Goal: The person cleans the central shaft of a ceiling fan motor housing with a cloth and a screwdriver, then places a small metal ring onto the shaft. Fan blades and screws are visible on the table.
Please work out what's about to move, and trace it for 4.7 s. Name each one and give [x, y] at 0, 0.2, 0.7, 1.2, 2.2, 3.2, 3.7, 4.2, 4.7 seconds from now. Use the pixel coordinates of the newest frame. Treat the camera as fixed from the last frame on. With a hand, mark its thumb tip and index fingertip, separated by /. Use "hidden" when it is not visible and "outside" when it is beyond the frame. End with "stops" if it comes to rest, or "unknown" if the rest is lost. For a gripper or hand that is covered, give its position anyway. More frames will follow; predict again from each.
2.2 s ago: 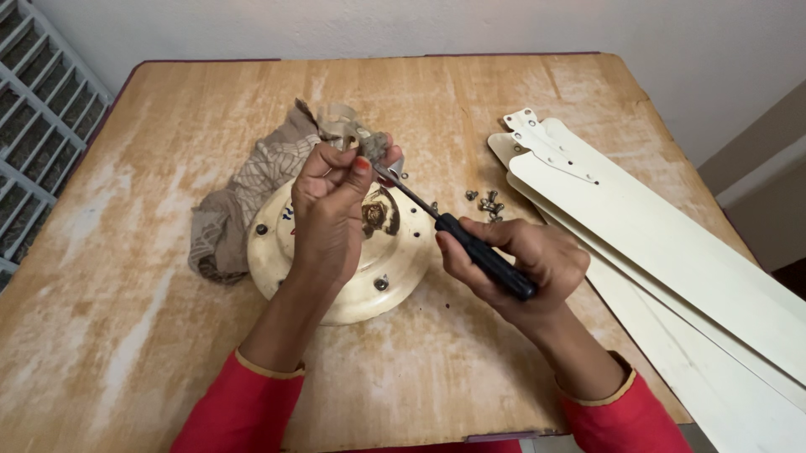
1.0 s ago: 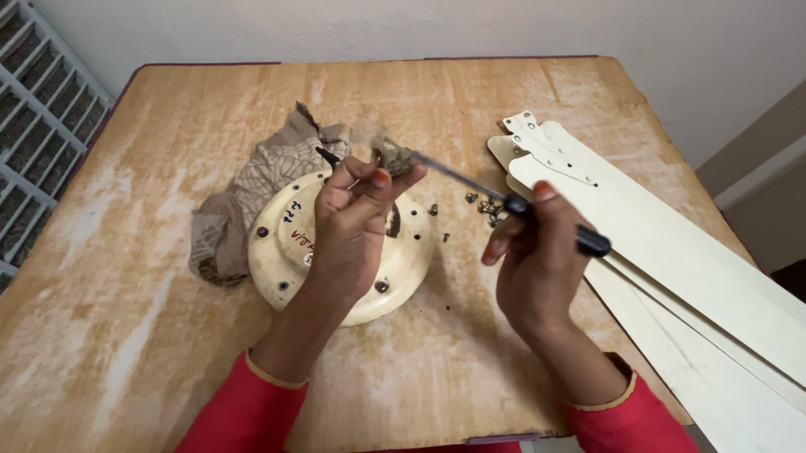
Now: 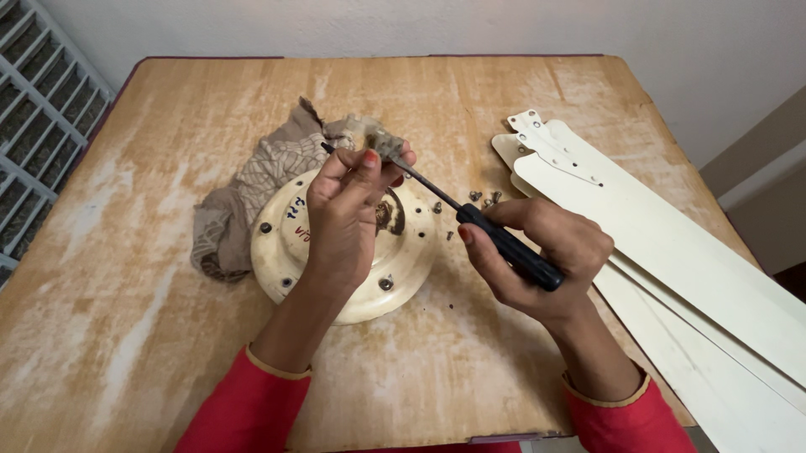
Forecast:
black-handled screwdriver: [474, 219] [472, 220] [472, 213] [466, 198] [455, 211] [457, 215] [453, 217] stops
translucent plastic ring clip with terminal block: [377, 140] [376, 140] [371, 138] [353, 129] [349, 126] [361, 133] [359, 131] [357, 126] [352, 127]
left hand: [371, 158]/[371, 163] [370, 156]/[372, 161] [366, 156]/[366, 160] [359, 152]/[353, 160] [356, 149]/[351, 155] [363, 153]/[363, 154] [362, 152]/[359, 155] [361, 155]/[356, 160] [359, 154]/[352, 161]
right hand: [471, 221]/[488, 221] [467, 222]/[485, 220] [464, 221]/[492, 211] [463, 210]/[481, 197] [452, 218]/[472, 202] [450, 220]/[478, 217] [447, 225]/[470, 214] [444, 229]/[462, 226] [442, 225]/[469, 219]

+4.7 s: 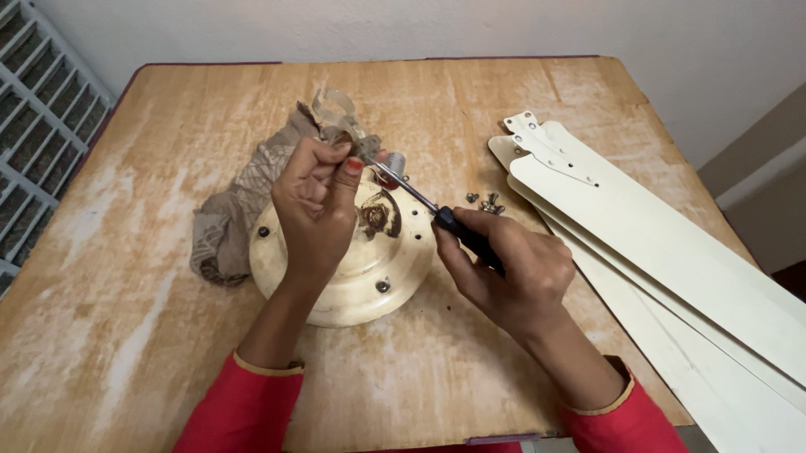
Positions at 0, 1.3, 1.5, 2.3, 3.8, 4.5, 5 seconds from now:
black-handled screwdriver: [446, 220] [478, 187] [498, 186] [474, 230] hidden hidden hidden
translucent plastic ring clip with terminal block: [351, 130] [349, 128] [356, 129] [398, 147] [438, 186] stops
left hand: [358, 155]/[352, 163] [358, 151]/[354, 151] [362, 149]/[358, 147] [397, 167]/[395, 166] [408, 176]/[425, 171] [419, 185]/[436, 178] [414, 182]/[429, 174]
right hand: [440, 225]/[467, 220] [484, 191]/[488, 203] [493, 187]/[510, 199] [468, 238]/[494, 236] [458, 201]/[469, 195] [455, 200]/[465, 198] [451, 207]/[454, 195]

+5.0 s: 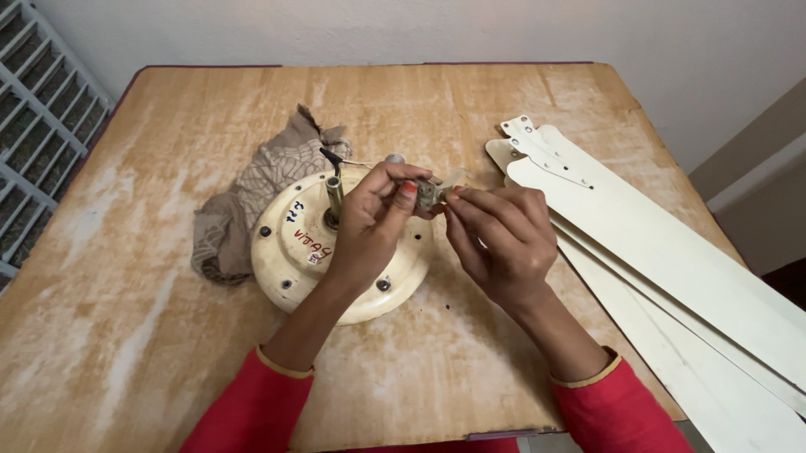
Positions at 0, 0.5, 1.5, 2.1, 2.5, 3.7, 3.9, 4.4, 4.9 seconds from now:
translucent plastic ring clip with terminal block: [438, 191] [440, 198] [425, 215] [394, 223] [396, 226] [445, 270] [439, 267] stops
thin wire with black taped end: [331, 156] [331, 156] [331, 156] [331, 156] [331, 156] [334, 156] [335, 156] [334, 162] [345, 170]
left hand: [413, 183]/[428, 175] [420, 194]/[437, 188] [361, 170]/[370, 165] [348, 202]/[342, 174] [347, 200]/[349, 174] [369, 168]/[372, 158] [304, 138]/[309, 130] [322, 154]/[329, 144] [333, 161]/[337, 155]
right hand: [451, 208]/[454, 196] [450, 203]/[465, 190] [437, 222]/[436, 212] [426, 240]/[400, 228] [426, 222]/[414, 215] [458, 276]/[447, 270] [452, 250]/[452, 244] [356, 167]/[352, 139] [355, 177]/[350, 165]

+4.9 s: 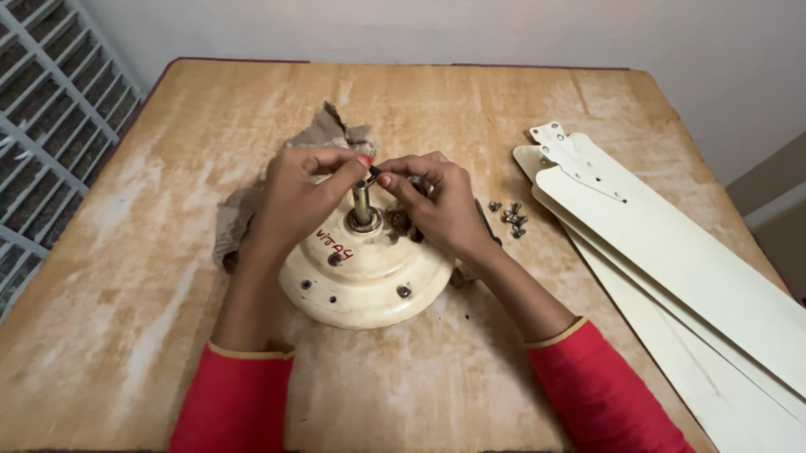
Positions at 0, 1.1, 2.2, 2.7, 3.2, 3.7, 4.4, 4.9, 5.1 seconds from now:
thin wire with black taped end: [374, 172] [373, 178] [385, 183] [376, 199] stops
left hand: [362, 163]/[366, 157] [361, 212]/[371, 195] [359, 203]/[365, 172] [356, 209]/[365, 180] [357, 208]/[360, 182] [363, 204]/[360, 184] [364, 200]/[364, 175] [365, 199]/[368, 178] [364, 201]/[370, 180]
right hand: [382, 180]/[378, 167] [382, 187]/[370, 178] [394, 189]/[386, 182] [401, 209]/[388, 197] [389, 210]/[388, 198] [393, 208]/[384, 200] [396, 195]/[390, 192] stops

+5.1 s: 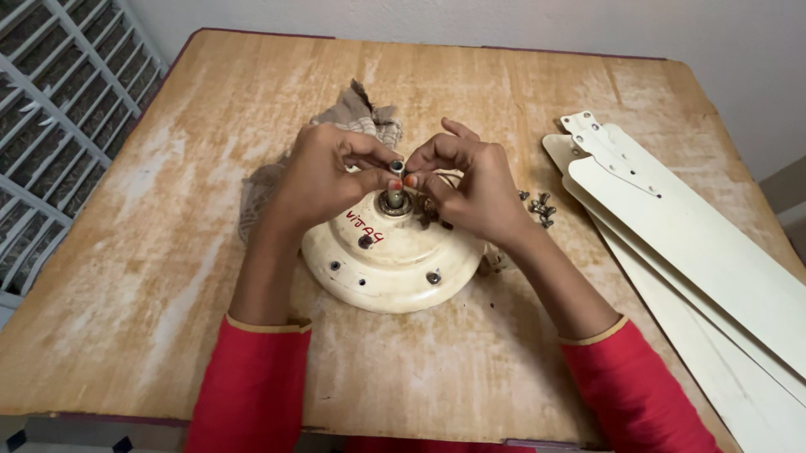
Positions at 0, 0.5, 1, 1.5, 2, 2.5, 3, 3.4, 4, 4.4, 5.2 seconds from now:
translucent plastic ring clip with terminal block: [492, 260] [492, 260] [492, 260] [492, 260] [492, 260] [503, 263] [507, 229] [399, 213] [367, 205] [372, 203] [378, 201]
left hand: [391, 181]/[398, 159] [394, 181]/[395, 155] [396, 174]/[397, 155] [395, 181]/[397, 160] [446, 188]/[439, 174] [501, 248]/[499, 242] [375, 141]/[376, 141] [379, 181]/[383, 174] [389, 219]/[383, 189] [391, 210]/[387, 186] [389, 210]/[385, 191]
right hand: [420, 176]/[417, 175] [421, 169]/[410, 168] [424, 167]/[419, 170] [418, 168]/[409, 166] [500, 183]/[499, 182] [499, 262]/[516, 257] [510, 230]/[502, 214] [433, 221]/[415, 200] [410, 219]/[402, 197] [414, 210]/[421, 200] [412, 213]/[411, 193]

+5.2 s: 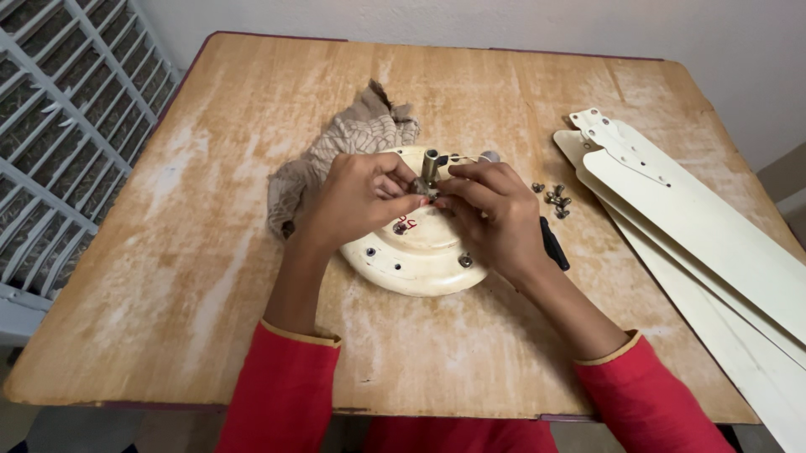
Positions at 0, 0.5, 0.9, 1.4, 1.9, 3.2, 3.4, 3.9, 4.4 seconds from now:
translucent plastic ring clip with terminal block: [427, 189] [428, 187] [427, 184] [427, 184] [429, 180] [440, 178] stops
left hand: [418, 202]/[413, 184] [420, 199]/[414, 181] [414, 199]/[409, 184] [418, 194]/[414, 180] [415, 195]/[413, 177] [424, 193]/[418, 170] [427, 194]/[419, 170] [431, 204]/[418, 164] [433, 195]/[418, 169]
right hand: [442, 204]/[443, 184] [445, 199]/[446, 183] [441, 200]/[448, 179] [441, 197]/[445, 181] [448, 193]/[445, 175] [455, 190]/[459, 165] [459, 190]/[462, 159] [465, 196]/[457, 162] [467, 189]/[454, 161]

